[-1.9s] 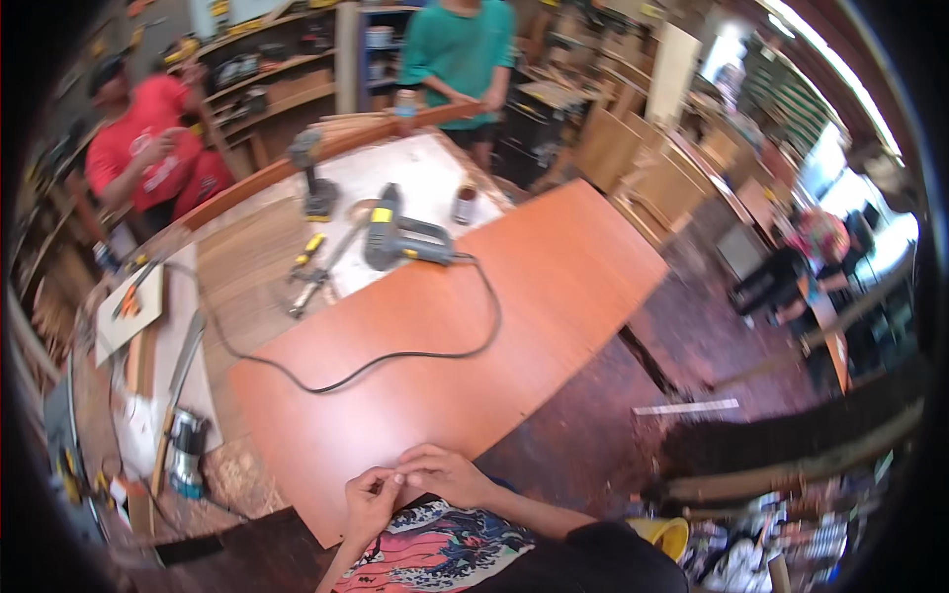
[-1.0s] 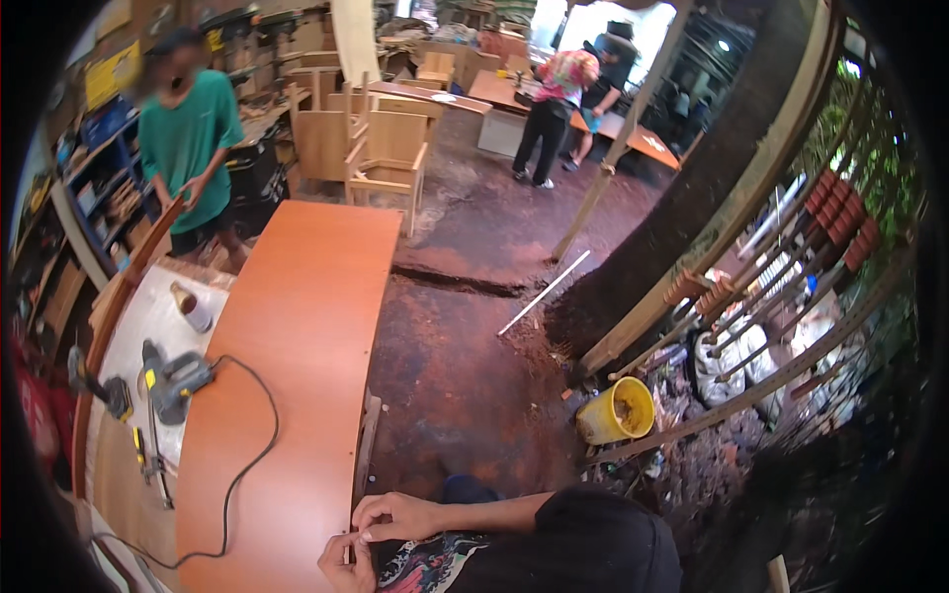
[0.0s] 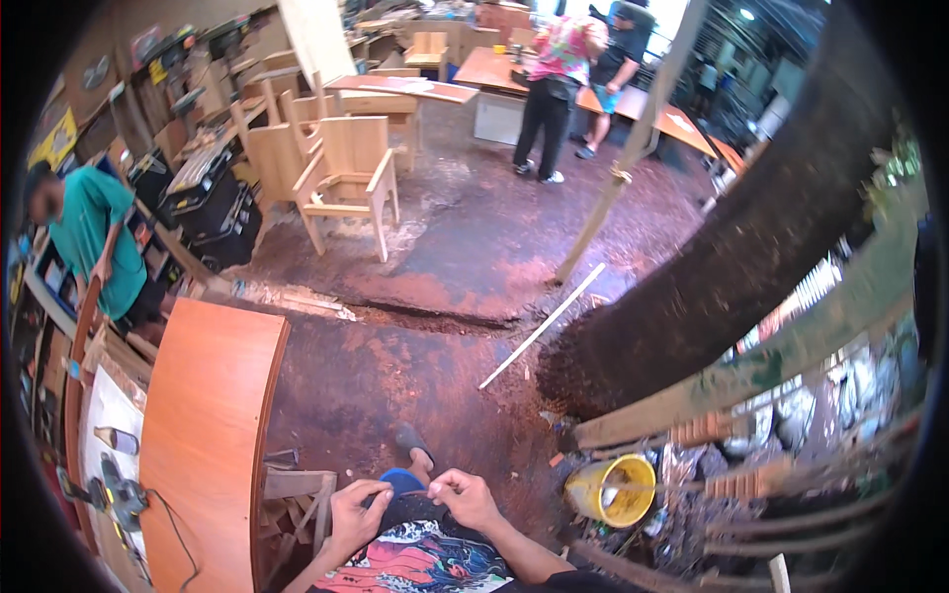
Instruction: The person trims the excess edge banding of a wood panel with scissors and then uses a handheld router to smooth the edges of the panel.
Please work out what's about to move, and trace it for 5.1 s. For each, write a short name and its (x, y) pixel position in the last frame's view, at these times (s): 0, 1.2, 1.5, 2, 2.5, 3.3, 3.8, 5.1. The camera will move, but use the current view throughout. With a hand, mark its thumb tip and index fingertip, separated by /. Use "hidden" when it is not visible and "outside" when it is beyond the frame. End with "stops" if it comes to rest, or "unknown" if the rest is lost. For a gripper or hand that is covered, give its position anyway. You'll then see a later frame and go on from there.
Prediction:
left hand: (385, 489)/(384, 483) (440, 205)/(436, 202) (460, 166)/(457, 164) (521, 132)/(519, 130) (509, 179)/(501, 183) (579, 156)/(575, 162) (563, 190)/(559, 196) (510, 141)/(511, 149)
right hand: (430, 484)/(429, 489) (504, 197)/(506, 196) (517, 178)/(520, 181) (592, 172)/(593, 174) (628, 136)/(629, 138) (624, 141)/(623, 143) (546, 120)/(545, 121) (509, 97)/(511, 94)

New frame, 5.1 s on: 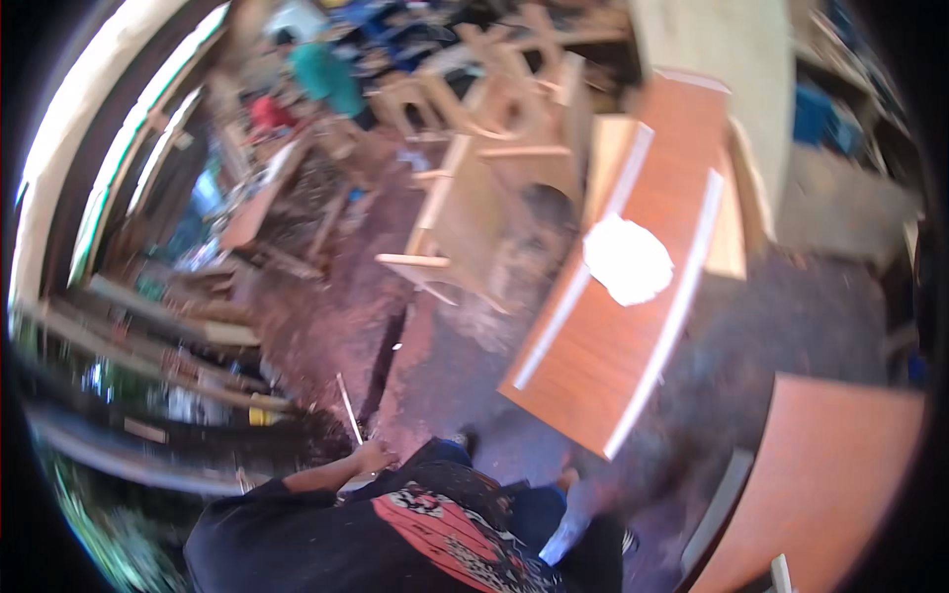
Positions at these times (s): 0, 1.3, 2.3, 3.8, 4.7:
black and green scissors: hidden (395, 344) (244, 243) stops
left hand: (392, 458)/(388, 456) (304, 356)/(319, 359) (242, 262)/(245, 263) (249, 265)/(250, 269) (250, 265)/(250, 270)
right hand: (672, 535)/(686, 541) (395, 355)/(399, 348) (249, 238)/(245, 235) (243, 238)/(237, 244) (244, 236)/(239, 243)

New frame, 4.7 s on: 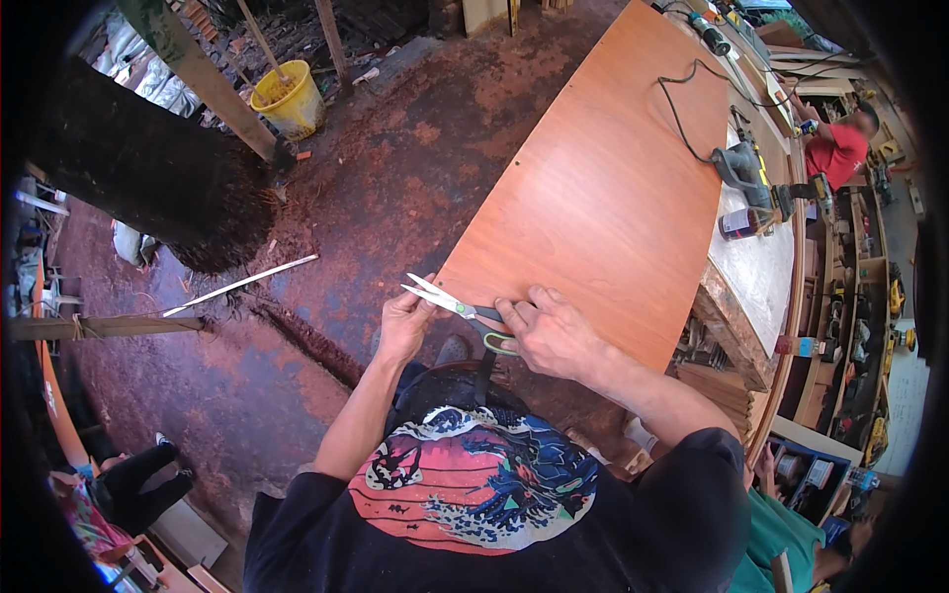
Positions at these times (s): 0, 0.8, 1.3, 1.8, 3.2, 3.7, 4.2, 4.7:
black and green scissors: (470, 313) (599, 273) (603, 278) (624, 285) (597, 260) (583, 254) (576, 253) (569, 254)
left hand: (433, 294)/(434, 272) (434, 304)/(425, 280) (438, 310)/(425, 289) (441, 311)/(436, 294) (421, 289)/(423, 268) (428, 286)/(421, 270) (427, 287)/(419, 269) (426, 286)/(427, 266)
right hand: (507, 341)/(506, 296) (569, 310)/(590, 282) (573, 317)/(596, 288) (587, 320)/(613, 290) (567, 307)/(590, 282) (562, 297)/(586, 272) (555, 302)/(580, 275) (554, 304)/(578, 275)

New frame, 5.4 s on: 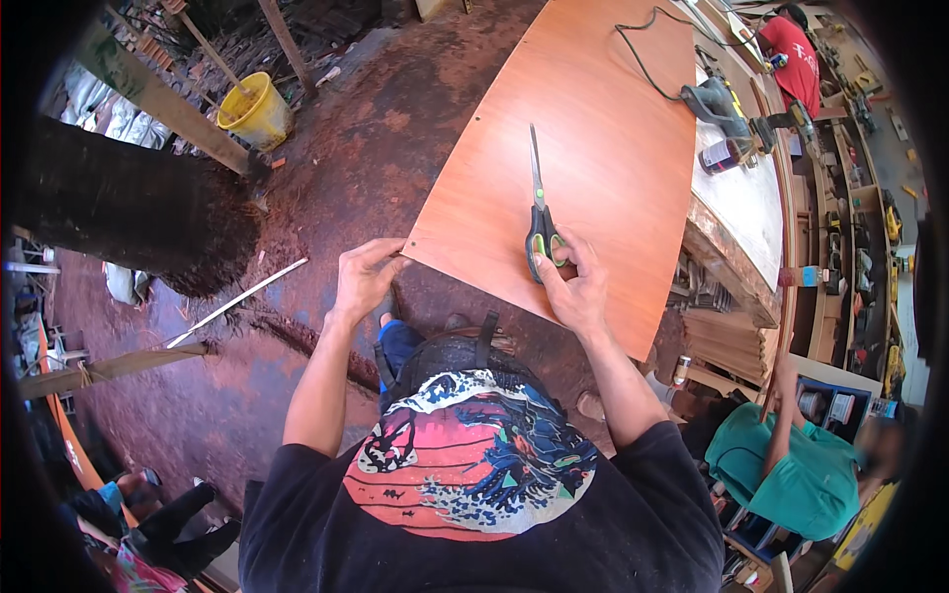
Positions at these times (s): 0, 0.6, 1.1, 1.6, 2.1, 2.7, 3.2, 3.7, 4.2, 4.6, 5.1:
black and green scissors: (540, 203) (549, 208) (580, 218) (566, 228) (554, 232) (547, 229) (537, 231) (524, 249) (529, 296) (499, 302) (471, 333)
left hand: (406, 261)/(406, 240) (411, 259)/(417, 240) (428, 265)/(437, 242) (429, 280)/(438, 255) (418, 282)/(428, 230) (415, 273)/(444, 239) (409, 282)/(442, 247) (406, 279)/(440, 245) (407, 275)/(436, 244) (406, 272)/(436, 239) (418, 274)/(441, 228)
right hand: (539, 256)/(557, 226) (549, 256)/(564, 225) (569, 267)/(585, 236) (563, 267)/(584, 239) (555, 274)/(569, 250) (551, 268)/(566, 250) (546, 268)/(561, 257) (534, 293)/(547, 284) (521, 336)/(521, 331) (489, 352)/(503, 337) (478, 373)/(510, 352)

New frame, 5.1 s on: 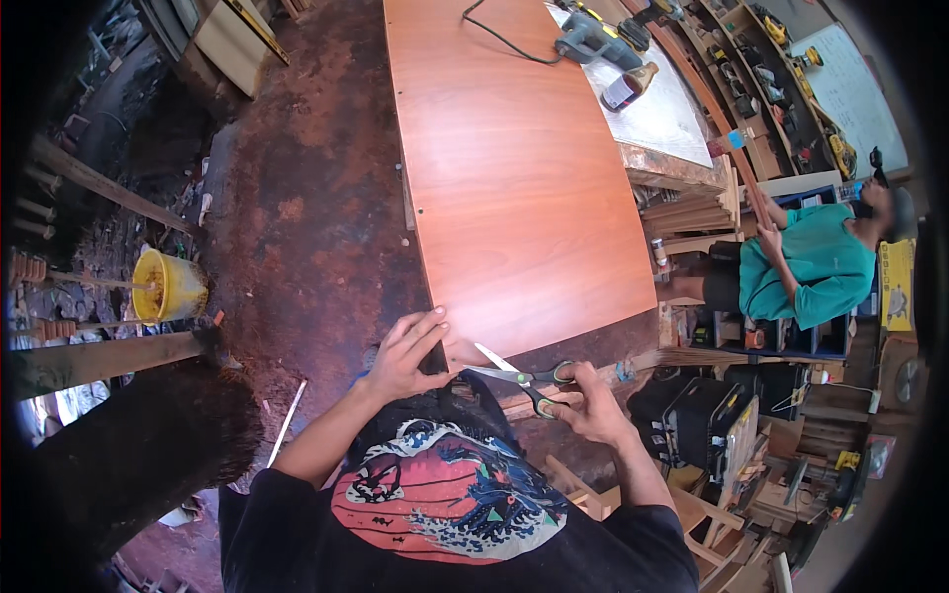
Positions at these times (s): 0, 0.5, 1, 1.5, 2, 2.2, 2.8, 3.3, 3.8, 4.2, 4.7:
black and green scissors: (523, 380) (517, 370) (507, 368) (503, 359) (535, 339) (562, 300) (406, 432) (376, 419) (425, 461) (472, 423) (480, 434)
left hand: (450, 364)/(447, 322) (446, 365)/(450, 320) (446, 371)/(447, 322) (450, 365)/(446, 322) (452, 369)/(450, 325) (445, 369)/(446, 323) (396, 422)/(419, 389) (342, 376)/(361, 375) (405, 446)/(409, 426) (426, 360)/(396, 312) (418, 331)/(413, 296)
right hand: (549, 405)/(561, 374) (554, 385)/(555, 358) (554, 369)/(544, 351) (553, 348)/(546, 335) (558, 363)/(561, 334) (565, 344)/(580, 322) (441, 466)/(431, 448) (415, 475)/(428, 459) (433, 466)/(450, 433) (452, 452)/(475, 420) (461, 460)/(481, 431)

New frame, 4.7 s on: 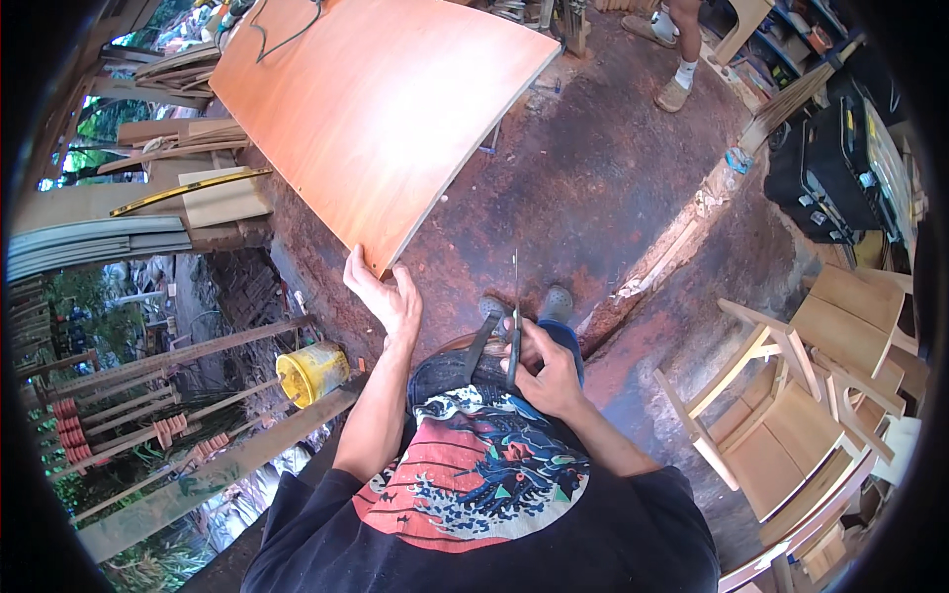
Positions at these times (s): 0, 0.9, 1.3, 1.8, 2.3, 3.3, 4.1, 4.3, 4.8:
black and green scissors: (516, 322) (520, 319) (512, 320) (511, 320) (491, 319) (417, 264) (437, 255) stops
left hand: (392, 264)/(353, 242) (387, 270)/(352, 241) (390, 272)/(364, 244) (394, 271)/(370, 242) (382, 251)/(405, 255) (397, 250)/(416, 257) stops
right hand: (507, 360)/(518, 318) (515, 356)/(523, 312) (510, 359)/(520, 312) (509, 363)/(516, 314) (451, 348)/(475, 321) (402, 256)/(439, 274) (427, 252)/(448, 277) stops

